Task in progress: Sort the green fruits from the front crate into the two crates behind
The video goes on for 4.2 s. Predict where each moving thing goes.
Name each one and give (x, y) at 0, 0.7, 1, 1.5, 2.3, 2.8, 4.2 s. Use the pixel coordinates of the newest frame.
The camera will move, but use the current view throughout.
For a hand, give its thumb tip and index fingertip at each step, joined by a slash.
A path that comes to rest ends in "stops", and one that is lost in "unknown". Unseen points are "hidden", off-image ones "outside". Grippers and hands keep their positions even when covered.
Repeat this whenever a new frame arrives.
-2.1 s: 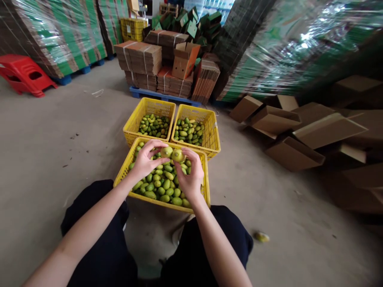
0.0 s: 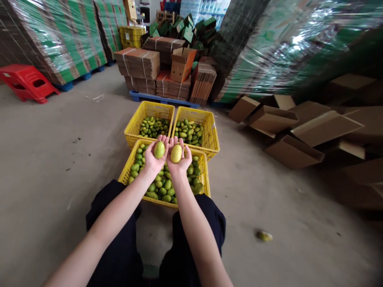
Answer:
yellow-green mango: (159, 150) (160, 154) (159, 156) (159, 150) (166, 140) (165, 139) (159, 142)
yellowish mango: (176, 153) (177, 153) (178, 158) (176, 150) (179, 140) (177, 140) (179, 146)
left hand: (157, 142)/(160, 135) (158, 142)/(159, 146) (159, 139)/(158, 150) (157, 142)/(159, 140) (170, 144)/(166, 131) (164, 137)/(164, 131) (156, 134)/(167, 134)
right hand: (185, 145)/(180, 139) (184, 143)/(179, 147) (186, 140)/(180, 153) (181, 143)/(179, 142) (173, 146)/(182, 132) (173, 146)/(179, 137) (184, 138)/(176, 142)

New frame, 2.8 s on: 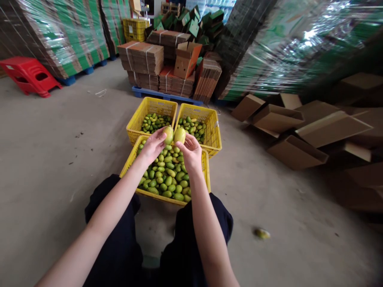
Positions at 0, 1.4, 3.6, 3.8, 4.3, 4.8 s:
yellowish mango: (180, 136) (182, 143) (189, 159) hidden hidden hidden
left hand: (167, 133)/(167, 127) (159, 130)/(169, 131) (145, 184)/(143, 184) (144, 183)/(144, 185) unknown
right hand: (176, 142)/(182, 134) (188, 135)/(179, 138) (194, 143)/(192, 144) (203, 146)/(201, 144) (187, 197)/(186, 191) (182, 191)/(181, 185)

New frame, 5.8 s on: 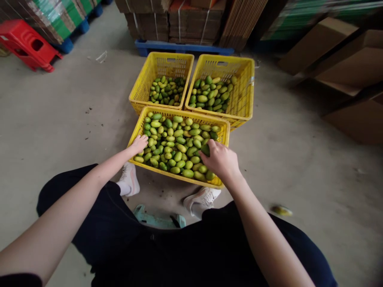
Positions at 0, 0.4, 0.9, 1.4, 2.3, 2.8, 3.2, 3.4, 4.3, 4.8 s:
blemished yellow-green mango: hidden hidden (158, 133) (167, 139) (180, 121) (182, 123) (179, 122) (179, 121) (181, 122) (180, 112)
green mango: (205, 149) (203, 153) (201, 147) (194, 141) (200, 125) (200, 125) (194, 123) (196, 124) (196, 126) (198, 122)
left hand: (144, 149)/(148, 146) (146, 153)/(151, 150) (158, 138)/(156, 132) (166, 134)/(170, 132) (187, 131)/(187, 111) (188, 132)/(192, 116) (183, 128)/(190, 112) (182, 127)/(188, 111) (180, 118)/(183, 115) (181, 121)/(183, 103)
right hand: (201, 152)/(205, 150) (199, 155)/(203, 152) (191, 149)/(197, 146) (196, 147)/(201, 139) (191, 132)/(205, 118) (190, 133)/(199, 119) (188, 132)/(192, 116) (193, 132)/(188, 115) (202, 117)/(201, 120) (191, 128)/(200, 115)

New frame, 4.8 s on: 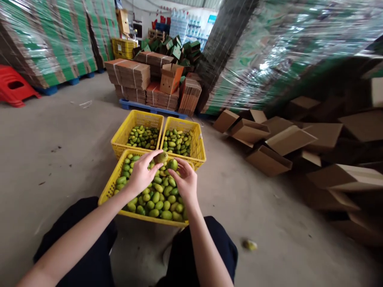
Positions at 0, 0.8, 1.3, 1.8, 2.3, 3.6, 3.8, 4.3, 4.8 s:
blemished yellow-green mango: (161, 158) (161, 161) (162, 162) (160, 162) (150, 166) (173, 171) (177, 170) (173, 173) (179, 175)
green mango: (172, 165) (177, 167) (171, 169) (171, 167) (177, 172) (160, 171) (163, 161) (160, 167) (162, 169)
left hand: (162, 164)/(163, 152) (157, 158)/(163, 158) (160, 158)/(162, 158) (162, 167)/(160, 157) (157, 154)/(156, 159) (162, 164)/(168, 163) (168, 167)/(165, 155) (163, 175)/(166, 170) (161, 166)/(167, 161)
right hand: (169, 170)/(174, 161) (179, 161)/(173, 165) (172, 168)/(172, 163) (168, 169)/(174, 159) (182, 159)/(175, 168) (164, 171)/(170, 163) (182, 165)/(179, 160) (166, 179)/(174, 173) (178, 165)/(177, 164)

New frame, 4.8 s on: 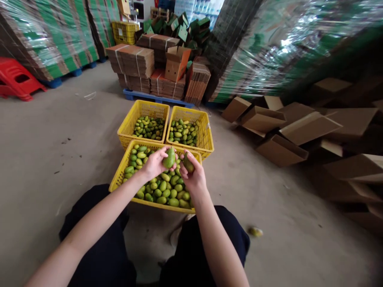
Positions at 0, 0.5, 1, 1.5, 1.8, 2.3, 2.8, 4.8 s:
blemished yellow-green mango: (188, 163) (189, 160) (184, 158) (181, 154) (182, 155) (161, 198) hidden hidden
green mango: (169, 158) (161, 155) (163, 150) (164, 150) (161, 151) (133, 152) (143, 178) hidden
left hand: (169, 155)/(175, 150) (164, 145)/(166, 147) (162, 140)/(169, 131) (161, 140)/(167, 131) (158, 143)/(162, 133) (136, 146)/(138, 139) (150, 173)/(154, 169) (154, 185)/(147, 183)
right hand: (186, 154)/(185, 153) (194, 151)/(186, 152) (188, 148)/(189, 145) (192, 145)/(187, 142) (189, 144)/(187, 144) (154, 190)/(157, 191) (155, 163)/(153, 162) (173, 203)/(172, 195)

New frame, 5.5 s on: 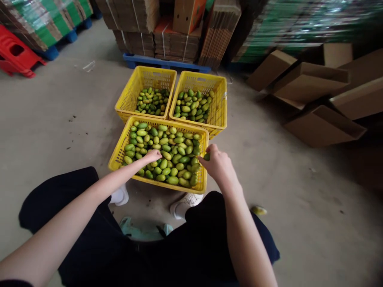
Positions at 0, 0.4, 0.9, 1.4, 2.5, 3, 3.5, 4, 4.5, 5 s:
small dark green mango: (206, 157) (219, 159) (215, 160) (211, 161) (201, 156) (203, 152) (188, 147) (167, 142) (170, 142) (179, 137)
large pale green mango: hidden hidden hidden hidden hidden (173, 162) (160, 125) (149, 141) (153, 141) (153, 132)
left hand: (165, 158)/(165, 157) (173, 157)/(173, 150) (175, 164)/(180, 155) (173, 165)/(180, 154) (173, 165)/(178, 156) (174, 164)/(172, 157) (158, 142)/(165, 121) (152, 149)/(157, 132) (146, 147)/(162, 134) (148, 128)/(160, 124)
right hand: (201, 157)/(204, 153) (216, 162)/(219, 158) (212, 164)/(215, 159) (209, 163)/(211, 160) (202, 161)/(203, 155) (200, 157)/(203, 149) (180, 151)/(190, 142) (163, 147)/(166, 137) (172, 146)/(165, 137) (183, 134)/(178, 128)

